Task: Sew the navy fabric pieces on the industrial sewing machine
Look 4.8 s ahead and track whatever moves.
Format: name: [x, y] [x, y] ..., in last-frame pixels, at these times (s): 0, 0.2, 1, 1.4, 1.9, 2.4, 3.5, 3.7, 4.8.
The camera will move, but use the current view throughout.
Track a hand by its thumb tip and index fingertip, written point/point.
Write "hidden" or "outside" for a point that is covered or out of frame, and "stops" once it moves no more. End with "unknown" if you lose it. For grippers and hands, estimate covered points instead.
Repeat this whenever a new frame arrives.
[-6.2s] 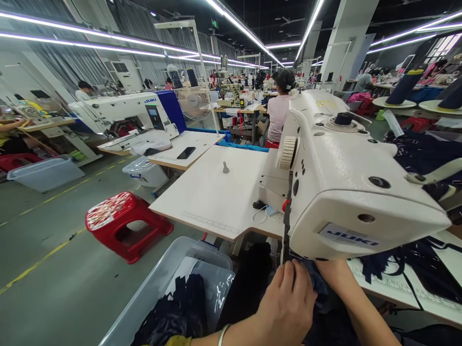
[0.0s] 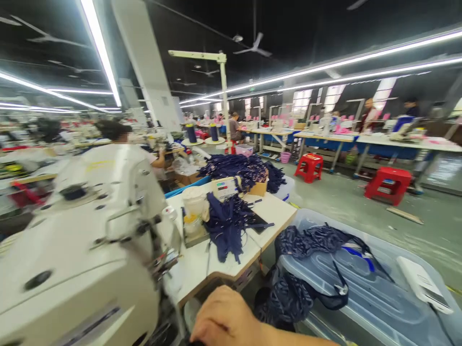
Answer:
navy strap with metal slider: hidden outside [204, 345] [205, 344] [188, 339] [179, 336] [184, 333] [187, 330] outside
right hand: outside outside outside outside outside outside/[181, 342] outside outside outside

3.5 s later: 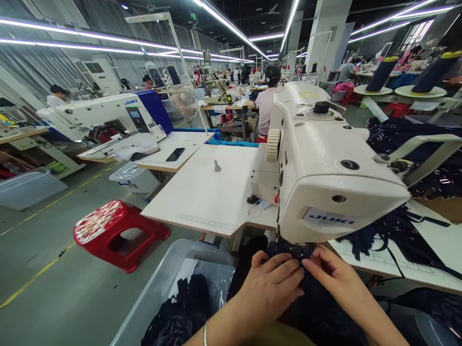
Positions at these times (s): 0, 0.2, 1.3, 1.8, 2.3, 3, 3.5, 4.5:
navy patterned garment: [316, 306] [313, 312] [309, 311] [291, 242] [303, 284] [312, 295] [317, 300] [323, 308]
navy strap with metal slider: [308, 252] [312, 254] [322, 278] hidden hidden hidden hidden [311, 253]
left hand: [304, 291]/[306, 275] [304, 279]/[301, 262] [295, 274]/[299, 276] unknown
right hand: [304, 258]/[311, 267] [307, 266]/[309, 271] [310, 285]/[307, 283] [287, 259]/[292, 252] [302, 250]/[306, 249] [303, 238]/[301, 244] [302, 237]/[294, 233] [308, 261]/[317, 270]

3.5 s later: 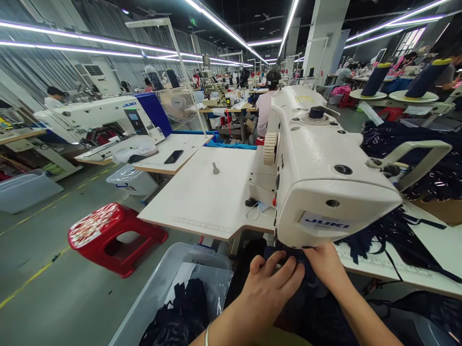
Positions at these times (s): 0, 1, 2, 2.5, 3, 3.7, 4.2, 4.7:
navy patterned garment: [315, 306] [321, 313] [315, 323] [306, 325] [309, 322] [318, 308] stops
navy strap with metal slider: hidden [309, 257] [324, 276] [310, 270] [305, 258] hidden hidden hidden
left hand: [289, 279]/[301, 267] [303, 296]/[308, 281] [303, 286]/[304, 282] [295, 291]/[292, 294] [293, 300]/[300, 285] [299, 281]/[299, 266] [300, 280]/[299, 260] [300, 279]/[299, 259]
right hand: [300, 240]/[292, 236] [306, 264]/[315, 274] [316, 289]/[310, 289] [302, 282]/[301, 283] [298, 265]/[298, 265] [300, 240]/[295, 241] [297, 231]/[290, 225] [299, 231]/[290, 225]

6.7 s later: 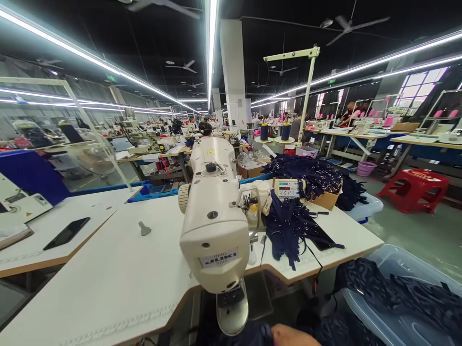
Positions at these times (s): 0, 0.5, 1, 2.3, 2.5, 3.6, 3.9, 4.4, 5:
navy patterned garment: hidden outside [262, 344] [257, 343] [260, 345] outside outside outside outside

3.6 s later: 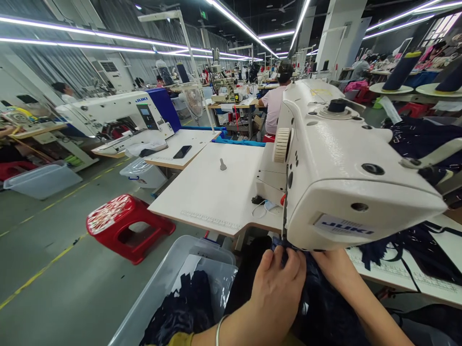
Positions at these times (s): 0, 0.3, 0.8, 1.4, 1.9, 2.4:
left hand: [293, 267]/[300, 251] [289, 267]/[296, 251] [325, 296]/[306, 257] [304, 291]/[308, 265] [305, 288]/[305, 260] [304, 285]/[305, 261]
right hand: [308, 242]/[300, 234] [308, 241]/[300, 235] [309, 240]/[304, 245] [311, 246]/[310, 248] [311, 242]/[308, 241] [311, 243]/[309, 242]

